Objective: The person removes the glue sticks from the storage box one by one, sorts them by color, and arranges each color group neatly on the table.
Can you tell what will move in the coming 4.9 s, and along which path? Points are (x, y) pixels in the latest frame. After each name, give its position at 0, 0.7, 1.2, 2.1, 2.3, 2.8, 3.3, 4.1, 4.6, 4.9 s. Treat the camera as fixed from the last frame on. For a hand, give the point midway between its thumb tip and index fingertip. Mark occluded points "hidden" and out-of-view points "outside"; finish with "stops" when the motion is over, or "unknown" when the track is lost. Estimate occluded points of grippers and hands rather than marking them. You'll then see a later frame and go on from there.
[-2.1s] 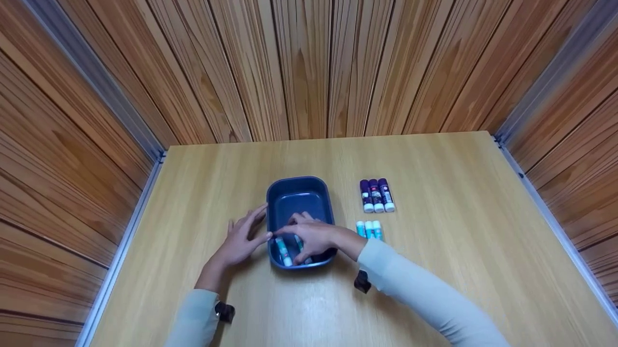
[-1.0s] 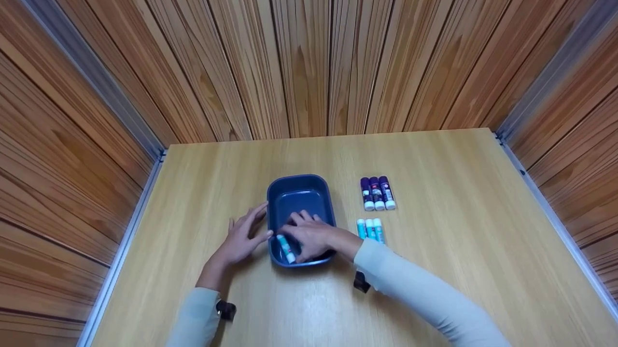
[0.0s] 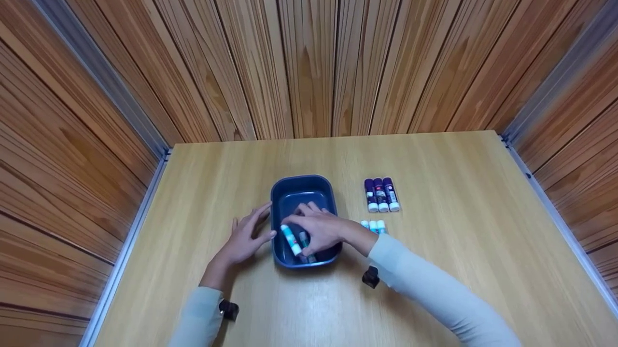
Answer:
teal glue stick with white ends: (291, 239) (309, 230) (328, 225) (370, 226) (380, 229) (391, 234) stops
right hand: (294, 240) (313, 231) (332, 226) (375, 227) (383, 230) (395, 236) (394, 238) (388, 229) (378, 224) (367, 221)

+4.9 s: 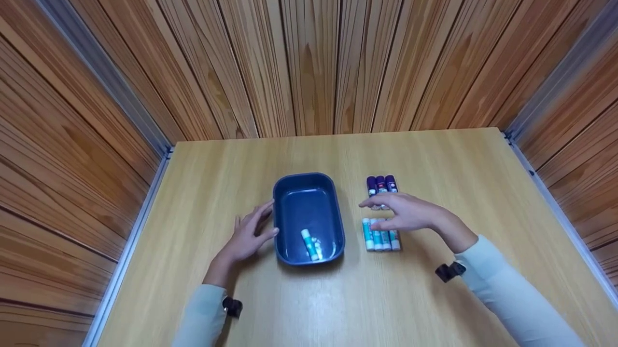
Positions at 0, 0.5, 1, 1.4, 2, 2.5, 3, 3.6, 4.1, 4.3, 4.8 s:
teal glue stick with white ends: (310, 245) (310, 245) (310, 245) (310, 245) (297, 248) (293, 247) (293, 248) (292, 243) (297, 239) (303, 236) (324, 225)
right hand: (369, 218) (338, 220) (312, 227) (303, 229) (296, 233) (300, 245) (297, 246) (295, 243) (300, 238) (306, 236) (328, 226)

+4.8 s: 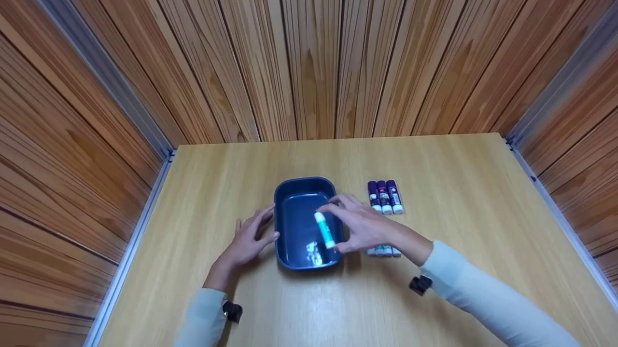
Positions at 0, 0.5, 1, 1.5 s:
teal glue stick with white ends: (324, 229) (361, 229) (392, 234) (404, 235)
right hand: (328, 231) (364, 229) (396, 235) (408, 236)

